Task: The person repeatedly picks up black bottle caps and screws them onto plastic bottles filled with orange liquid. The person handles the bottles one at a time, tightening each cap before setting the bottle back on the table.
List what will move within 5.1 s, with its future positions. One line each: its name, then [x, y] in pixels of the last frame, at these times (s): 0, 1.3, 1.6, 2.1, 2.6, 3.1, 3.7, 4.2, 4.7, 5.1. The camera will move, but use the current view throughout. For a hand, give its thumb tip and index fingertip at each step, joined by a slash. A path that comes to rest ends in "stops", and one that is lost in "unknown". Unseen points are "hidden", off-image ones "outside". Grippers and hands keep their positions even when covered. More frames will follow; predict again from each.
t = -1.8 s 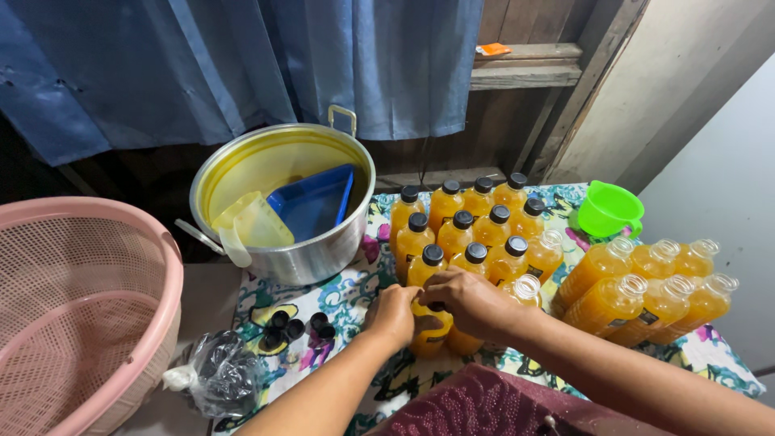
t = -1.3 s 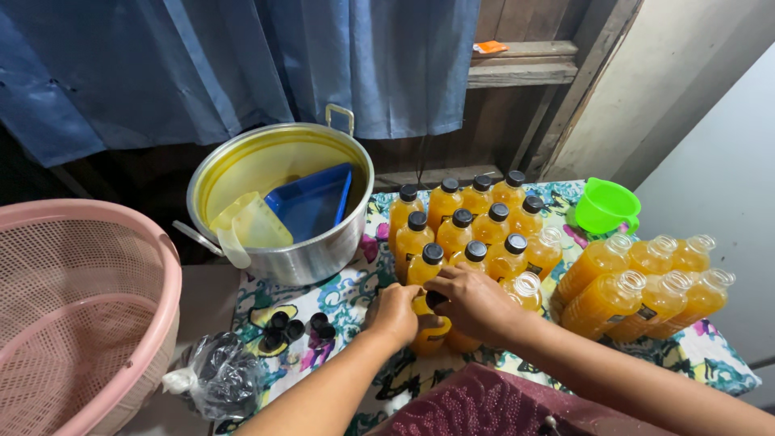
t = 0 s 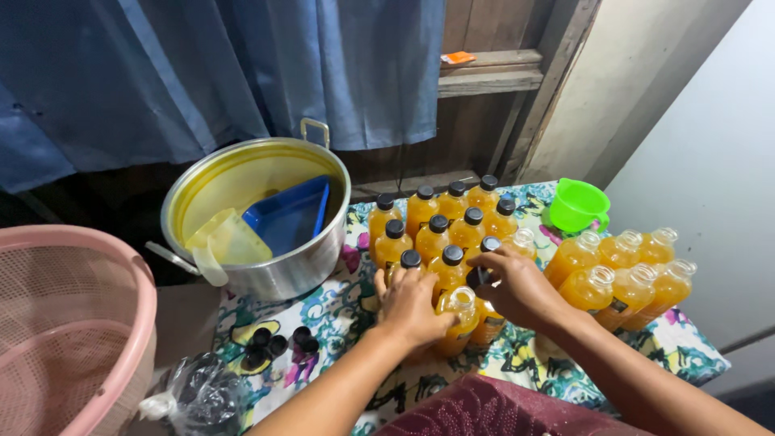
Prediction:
black bottle cap: [477, 277] [465, 292] stops
left hand: [456, 318]/[432, 278] [459, 322]/[445, 302] [458, 322]/[442, 303] [462, 324]/[444, 299] [460, 324]/[441, 302] [461, 323]/[443, 302] [461, 322]/[446, 302] [459, 322]/[450, 302] [461, 325]/[444, 302] [436, 298]/[422, 280]
right hand: [477, 290]/[468, 264] [455, 305]/[467, 295] [465, 309]/[449, 291] [461, 307]/[456, 288] [459, 301]/[459, 283] [467, 303]/[448, 293] [450, 304]/[475, 294] [452, 302]/[475, 295] [461, 306]/[463, 291] [432, 293]/[430, 264]

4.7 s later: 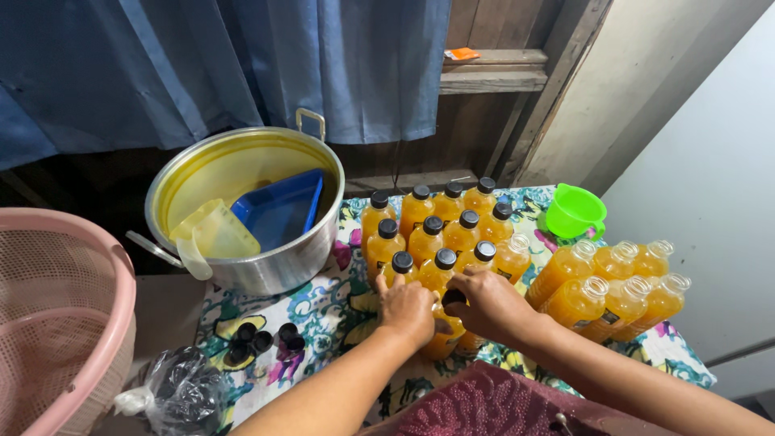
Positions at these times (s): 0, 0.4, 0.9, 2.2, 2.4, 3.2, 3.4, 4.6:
plastic bottle of orange juice: hidden [399, 348] hidden [389, 329] stops
plastic bottle of orange juice: [470, 340] [470, 340] [470, 340] [470, 340] [470, 340] [598, 292] [635, 291] [652, 328]
black bottle cap: [294, 343] [294, 343] [294, 343] [512, 270] [511, 273] [549, 230] [564, 215] [537, 230]
left hand: [451, 330]/[435, 306] [426, 303]/[413, 283] [316, 377]/[306, 361] [466, 281]/[466, 272] [471, 287]/[469, 278] [554, 318]/[510, 239] [572, 300]/[530, 243] [578, 321]/[567, 290]
right hand: [451, 312]/[454, 296] [422, 299]/[421, 269] [352, 346]/[349, 330] [497, 283]/[499, 257] [496, 293]/[498, 261] [537, 254]/[534, 240] [545, 245]/[541, 213] [571, 225]/[535, 217]

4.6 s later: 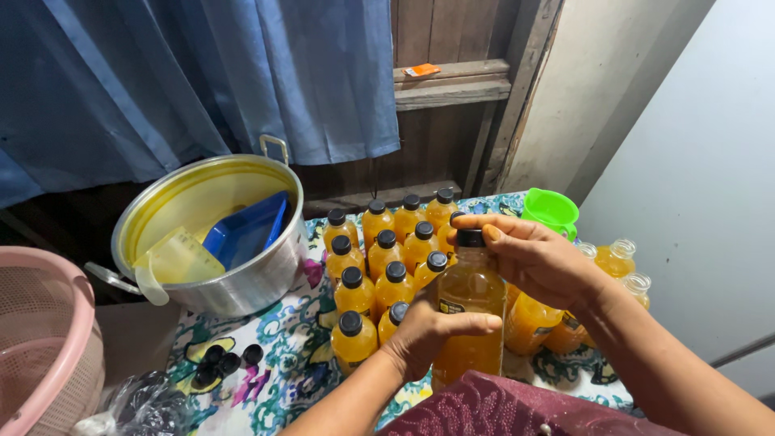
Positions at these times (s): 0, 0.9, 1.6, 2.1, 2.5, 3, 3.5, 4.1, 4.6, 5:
right hand: [490, 231]/[460, 225] [500, 236]/[472, 225] [495, 240]/[466, 225] [483, 249]/[473, 239] [501, 241]/[477, 231] [496, 244]/[470, 234] [489, 251]/[474, 239] [490, 241]/[477, 226] [503, 240]/[478, 224] [496, 248]/[477, 239]

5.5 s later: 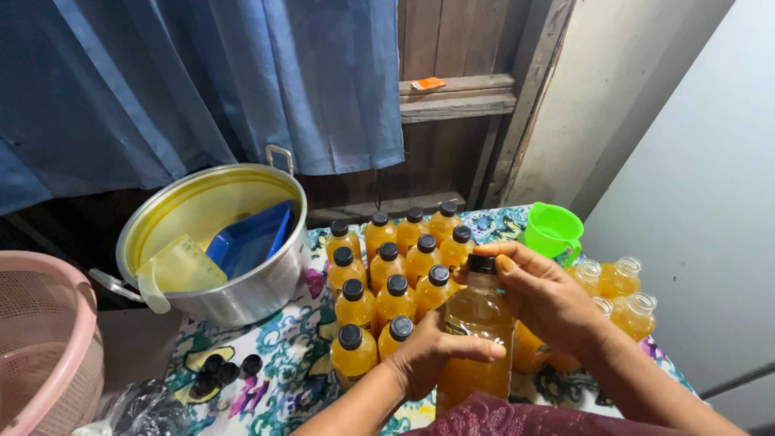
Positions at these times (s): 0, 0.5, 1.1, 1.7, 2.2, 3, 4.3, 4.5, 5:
plastic bottle of orange juice: [476, 345] [476, 350] [477, 344] [476, 344] [477, 329] [449, 342] [448, 331] stops
black bottle cap: [482, 263] [484, 271] [488, 267] [484, 265] [502, 264] [459, 308] [450, 303] stops
left hand: [491, 350]/[496, 319] [494, 354]/[498, 322] [497, 347]/[500, 310] [494, 345]/[498, 309] [479, 311]/[475, 263] [424, 328]/[423, 311] [240, 398]/[232, 373] [238, 406]/[231, 381] [240, 415]/[228, 386]
right hand: [504, 264]/[478, 253] [495, 273]/[489, 262] [509, 271]/[485, 249] [502, 273]/[476, 238] [482, 290]/[473, 255] [455, 328]/[449, 302] [280, 389]/[275, 354] [281, 395]/[278, 360] [287, 392]/[275, 373]

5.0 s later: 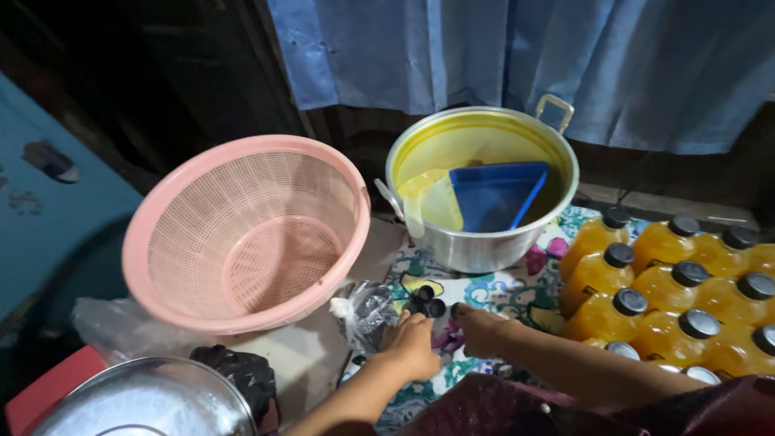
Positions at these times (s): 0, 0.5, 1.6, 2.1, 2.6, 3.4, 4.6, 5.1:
black bottle cap: [458, 311] [459, 298] outside outside outside outside outside outside
left hand: [435, 357]/[427, 324] [444, 319]/[443, 300] [749, 365]/[740, 349] outside outside outside outside outside
right hand: [469, 354]/[458, 328] [452, 327]/[451, 298] outside [773, 352]/outside outside outside outside outside

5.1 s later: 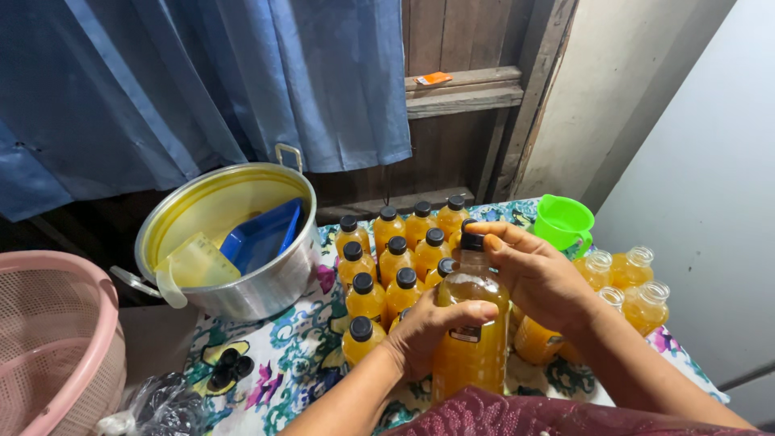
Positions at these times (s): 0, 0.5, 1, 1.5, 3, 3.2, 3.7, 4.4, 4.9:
plastic bottle of orange juice: [470, 329] [470, 332] [468, 328] [471, 329] [467, 330] [469, 327] [477, 317] [480, 314] [489, 308]
black bottle cap: [472, 241] [474, 249] [470, 243] [477, 244] [467, 250] [472, 249] [482, 240] [484, 235] [513, 243]
left hand: [486, 308]/[493, 294] [484, 312]/[494, 298] [483, 302]/[492, 288] [484, 309]/[492, 296] [478, 309]/[490, 299] [484, 303]/[493, 293] [490, 295]/[502, 284] [494, 292]/[502, 282] [512, 304]/[512, 271]
right hand: [492, 243]/[469, 229] [491, 248]/[475, 234] [486, 242]/[471, 230] [502, 239]/[476, 232] [485, 249]/[477, 243] [480, 252]/[476, 243] [495, 242]/[481, 223] [498, 236]/[474, 220] [508, 264]/[492, 232]

